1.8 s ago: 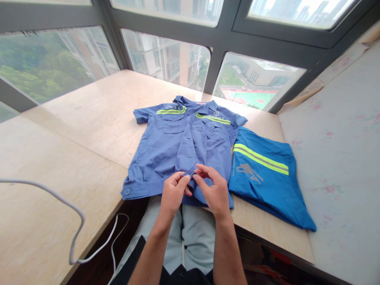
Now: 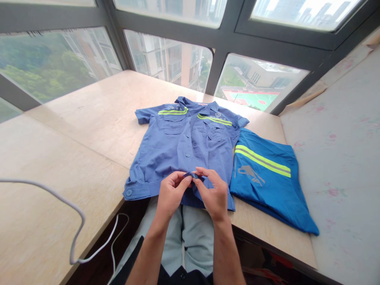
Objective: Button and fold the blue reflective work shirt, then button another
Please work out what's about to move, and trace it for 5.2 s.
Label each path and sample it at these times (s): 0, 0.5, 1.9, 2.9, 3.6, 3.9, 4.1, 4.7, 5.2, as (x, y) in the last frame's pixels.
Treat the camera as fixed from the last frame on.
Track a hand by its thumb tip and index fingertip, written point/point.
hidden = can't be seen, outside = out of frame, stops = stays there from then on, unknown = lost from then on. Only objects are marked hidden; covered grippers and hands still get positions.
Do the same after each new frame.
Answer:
blue short-sleeved reflective work shirt: (188, 150) (188, 150) (187, 151) (181, 155) (186, 155) (184, 155) (184, 155) (183, 153) (181, 152)
left hand: (192, 177)/(191, 178) (178, 171)/(167, 166) (155, 193)/(148, 182) (161, 172)/(162, 164) (179, 172)/(181, 170) (178, 171)/(179, 171) (177, 170)/(179, 170) (179, 165)/(179, 167) (180, 164)/(181, 166)
right hand: (197, 178)/(195, 170) (194, 178)/(193, 169) (204, 180)/(196, 172) (186, 201)/(181, 191) (193, 169)/(183, 169) (191, 167)/(185, 169) (186, 170)/(183, 173) (185, 168)/(182, 171) (188, 167)/(178, 165)

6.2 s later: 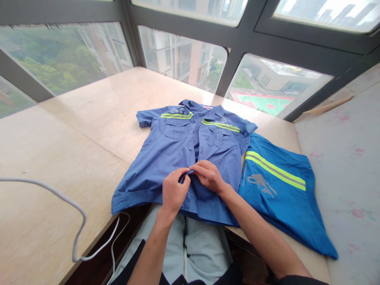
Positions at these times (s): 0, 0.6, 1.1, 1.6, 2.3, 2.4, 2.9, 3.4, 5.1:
left hand: (186, 176)/(190, 171) (190, 177)/(192, 173) (186, 176)/(190, 170) (188, 176)/(189, 172) (189, 176)/(190, 169) (189, 175)/(190, 169) (186, 172)/(186, 168) (185, 174)/(187, 170) (156, 128)/(152, 130)
right hand: (195, 171)/(188, 169) (194, 170)/(189, 172) (193, 171)/(188, 172) (193, 172)/(189, 174) (194, 171)/(189, 173) (194, 171)/(189, 172) (191, 176)/(190, 172) (191, 177)/(190, 175) (193, 165)/(198, 152)

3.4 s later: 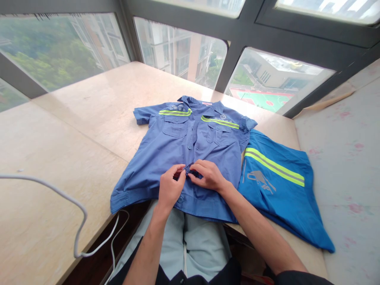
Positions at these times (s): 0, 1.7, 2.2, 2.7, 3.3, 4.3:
left hand: (184, 171)/(187, 167) (154, 125)/(150, 127) (146, 120)/(143, 114) (184, 142)/(182, 132) (181, 145)/(180, 136) (185, 143)/(189, 143)
right hand: (190, 175)/(189, 172) (192, 162)/(198, 149) (193, 163)/(197, 149) (197, 146)/(199, 133) (196, 138)/(193, 141) (190, 144)/(188, 145)

